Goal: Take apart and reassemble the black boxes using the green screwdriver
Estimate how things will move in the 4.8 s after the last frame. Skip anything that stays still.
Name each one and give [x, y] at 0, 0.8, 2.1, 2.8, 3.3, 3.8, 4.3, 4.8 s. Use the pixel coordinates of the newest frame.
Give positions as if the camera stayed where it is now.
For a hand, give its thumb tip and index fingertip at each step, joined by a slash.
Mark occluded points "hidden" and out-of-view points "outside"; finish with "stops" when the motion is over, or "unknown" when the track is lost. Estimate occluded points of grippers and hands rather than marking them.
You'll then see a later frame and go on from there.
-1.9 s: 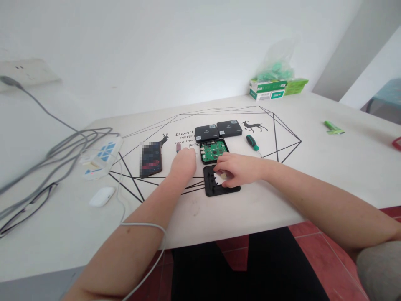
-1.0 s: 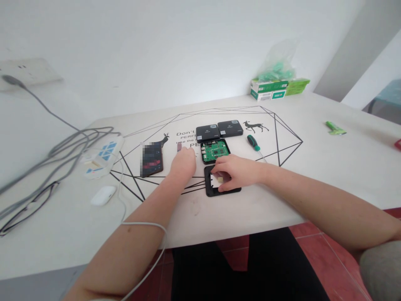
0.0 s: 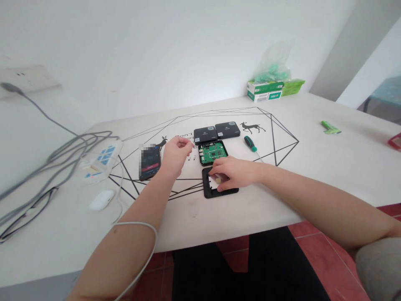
green and black screwdriver: [251, 145] [250, 144] [226, 138] [225, 140] [216, 146] [205, 150] [204, 151] [208, 151]
left hand: [193, 145]/[190, 145] [211, 159]/[210, 157] [216, 170]/[216, 167] [215, 171]/[216, 169] [211, 172]/[211, 174] [210, 173]/[211, 172] [210, 172]/[211, 173] [210, 174]/[208, 174]
right hand: [218, 191]/[214, 181] [243, 145]/[250, 143] [224, 136]/[229, 121] [222, 140]/[227, 123] [213, 152]/[213, 127] [202, 153]/[193, 134] [201, 155]/[192, 136] [209, 157]/[198, 134]

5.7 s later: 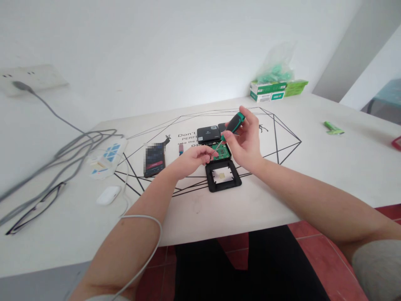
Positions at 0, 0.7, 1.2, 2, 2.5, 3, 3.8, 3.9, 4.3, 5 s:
green and black screwdriver: [231, 129] [231, 129] [218, 141] [212, 146] stops
left hand: [211, 158]/[216, 158] [212, 158]/[217, 157] [212, 170]/[216, 167] [211, 173]/[213, 172] [211, 172]/[213, 171] [198, 151]/[198, 154] [192, 156]/[192, 159] [192, 156]/[192, 159] [194, 154]/[194, 156] [195, 155]/[197, 158]
right hand: [226, 136]/[239, 107] [227, 135]/[241, 107] [218, 148]/[217, 120] [217, 149]/[209, 129] [213, 152]/[211, 131] [214, 148]/[210, 132] [217, 147]/[206, 131] [217, 146]/[206, 131] [211, 152]/[209, 135] [212, 150]/[209, 133]

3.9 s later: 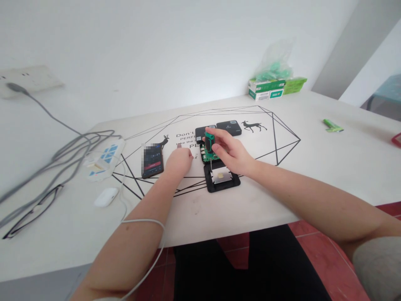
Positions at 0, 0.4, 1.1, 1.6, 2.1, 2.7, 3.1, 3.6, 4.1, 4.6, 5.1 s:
left hand: [191, 156]/[190, 159] [193, 154]/[192, 156] [194, 156]/[195, 158] [193, 156]/[193, 158] [196, 160]/[198, 162] [196, 156]/[197, 160] [196, 159]/[198, 162] [195, 161]/[199, 164] [194, 161]/[200, 158] [193, 161]/[199, 155] [193, 161]/[200, 155]
right hand: [215, 146]/[204, 131] [208, 152]/[207, 135] [210, 151]/[207, 133] [210, 151]/[208, 131] [213, 149]/[208, 129] [213, 150]/[207, 130] [212, 150]/[207, 130] [211, 151]/[206, 131] [215, 144]/[207, 129] stops

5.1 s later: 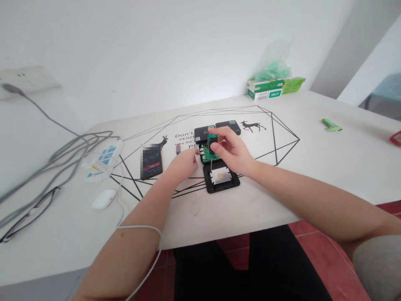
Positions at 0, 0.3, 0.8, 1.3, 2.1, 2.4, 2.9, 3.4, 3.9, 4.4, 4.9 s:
green and black screwdriver: [213, 146] [212, 146] [212, 147] [211, 145] [210, 146] [211, 146] [214, 145] [213, 146] [212, 143] [219, 138] [218, 138]
left hand: [193, 161]/[199, 155] [194, 162]/[200, 156] [194, 161]/[200, 156] [206, 160]/[200, 163] [213, 173]/[207, 174] [211, 172]/[206, 174] [212, 172]/[207, 175] [212, 172]/[207, 175] [212, 172]/[206, 174] [214, 171]/[208, 175] [216, 173]/[206, 175]
right hand: [213, 145]/[208, 134] [209, 147]/[207, 133] [208, 151]/[207, 136] [211, 149]/[207, 133] [214, 144]/[205, 133] [209, 149]/[207, 133] [209, 148]/[210, 134] [209, 149]/[209, 134] [211, 146]/[207, 131] [216, 141]/[218, 124] [215, 141]/[216, 125]

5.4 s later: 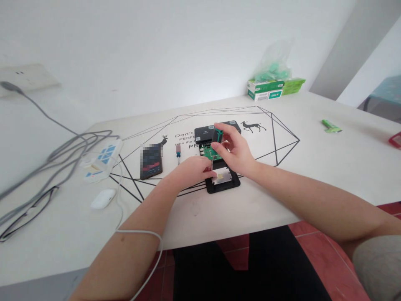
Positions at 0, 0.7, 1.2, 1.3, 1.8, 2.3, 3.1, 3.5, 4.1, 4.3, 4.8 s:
green and black screwdriver: [217, 141] [213, 143] [213, 146] [213, 146] [212, 149] [213, 149] [212, 150] [213, 151] [213, 153] [213, 156] [212, 158]
left hand: [216, 174]/[206, 177] [215, 176]/[208, 178] [212, 174]/[206, 177] [212, 174]/[206, 177] [211, 174]/[209, 176] [212, 178]/[212, 181] [212, 180]/[213, 183] [213, 182]/[213, 186] [212, 183]/[211, 187] [213, 183]/[210, 186] [211, 182]/[210, 183]
right hand: [213, 144]/[212, 127] [212, 152]/[208, 125] [212, 154]/[207, 129] [212, 154]/[207, 129] [211, 155]/[206, 133] [211, 156]/[206, 133] [211, 158]/[206, 134] [212, 159]/[206, 135] [212, 161]/[205, 139] [212, 163]/[205, 141] [211, 165]/[203, 145]

